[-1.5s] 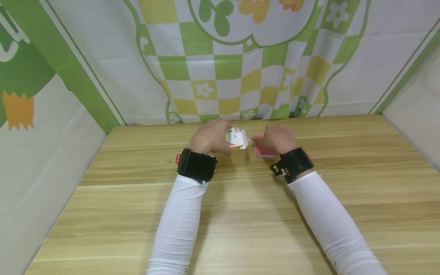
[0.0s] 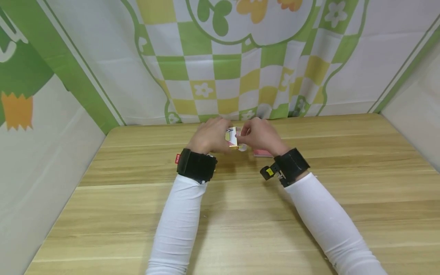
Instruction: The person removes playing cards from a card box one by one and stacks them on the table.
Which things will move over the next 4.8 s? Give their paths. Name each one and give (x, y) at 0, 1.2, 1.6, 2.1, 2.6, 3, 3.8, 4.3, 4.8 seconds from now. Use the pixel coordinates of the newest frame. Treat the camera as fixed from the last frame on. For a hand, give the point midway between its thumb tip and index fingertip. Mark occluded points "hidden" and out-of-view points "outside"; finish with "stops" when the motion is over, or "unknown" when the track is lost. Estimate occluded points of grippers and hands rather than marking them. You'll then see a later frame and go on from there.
red-backed playing card: hidden (242, 138) (243, 138) (244, 137) (245, 136) (246, 136) (253, 123) (258, 126) (258, 128)
right hand: (234, 139) (233, 139) (235, 141) (237, 139) (235, 140) (240, 139) (249, 129) (253, 136) (251, 136)

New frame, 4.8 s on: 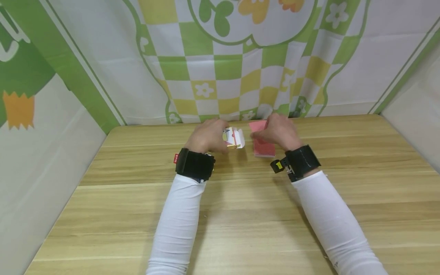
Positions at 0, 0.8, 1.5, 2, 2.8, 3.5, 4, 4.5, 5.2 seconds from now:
red-backed playing card: (259, 128) (260, 137) (259, 141) (259, 142) (258, 143) (258, 142) (258, 143) (263, 149) (263, 149)
right hand: (252, 136) (254, 140) (253, 143) (253, 144) (253, 145) (252, 144) (252, 143) (252, 143) (234, 129)

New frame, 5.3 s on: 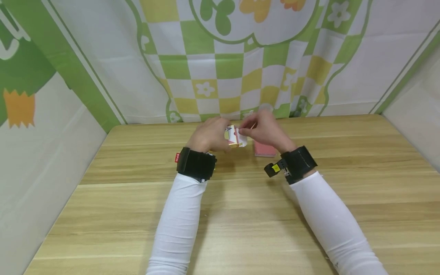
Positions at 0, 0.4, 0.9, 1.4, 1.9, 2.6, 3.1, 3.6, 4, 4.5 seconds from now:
red-backed playing card: hidden hidden (241, 134) (244, 135) (245, 135) (246, 136) (248, 135) (253, 127) (258, 129) (261, 135)
right hand: (233, 132) (234, 139) (237, 140) (245, 139) (236, 138) (236, 139) (243, 140) (248, 135) (251, 136) (255, 138)

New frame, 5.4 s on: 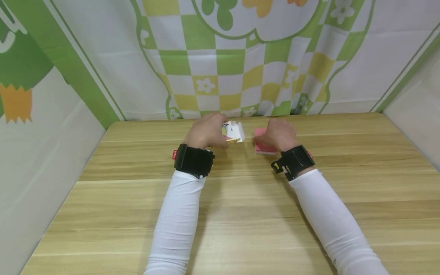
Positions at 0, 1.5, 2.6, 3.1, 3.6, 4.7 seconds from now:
red-backed playing card: (261, 138) (261, 140) (267, 146) stops
right hand: (255, 140) (255, 141) (255, 139) (240, 128) (233, 135) (239, 137)

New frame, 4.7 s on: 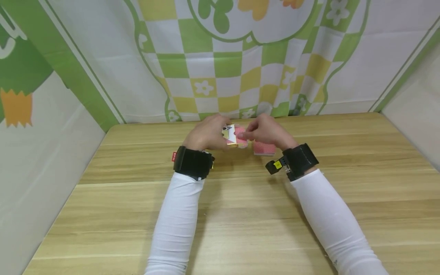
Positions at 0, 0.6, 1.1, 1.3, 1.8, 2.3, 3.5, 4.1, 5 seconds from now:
red-backed playing card: (241, 134) (243, 136) (243, 136) (243, 136) (243, 135) (244, 134) (249, 133) (254, 119) (261, 130)
right hand: (237, 138) (243, 138) (240, 129) (234, 137) (232, 138) (233, 138) (245, 136) (249, 126) (254, 135)

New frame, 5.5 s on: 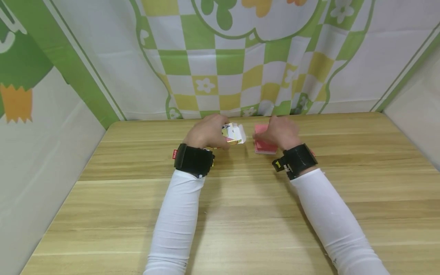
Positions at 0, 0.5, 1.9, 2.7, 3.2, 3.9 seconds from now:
red-backed playing card: (262, 134) (261, 137) (260, 140) (263, 144) stops
right hand: (256, 133) (254, 139) (254, 141) (254, 138) (240, 125) (236, 135)

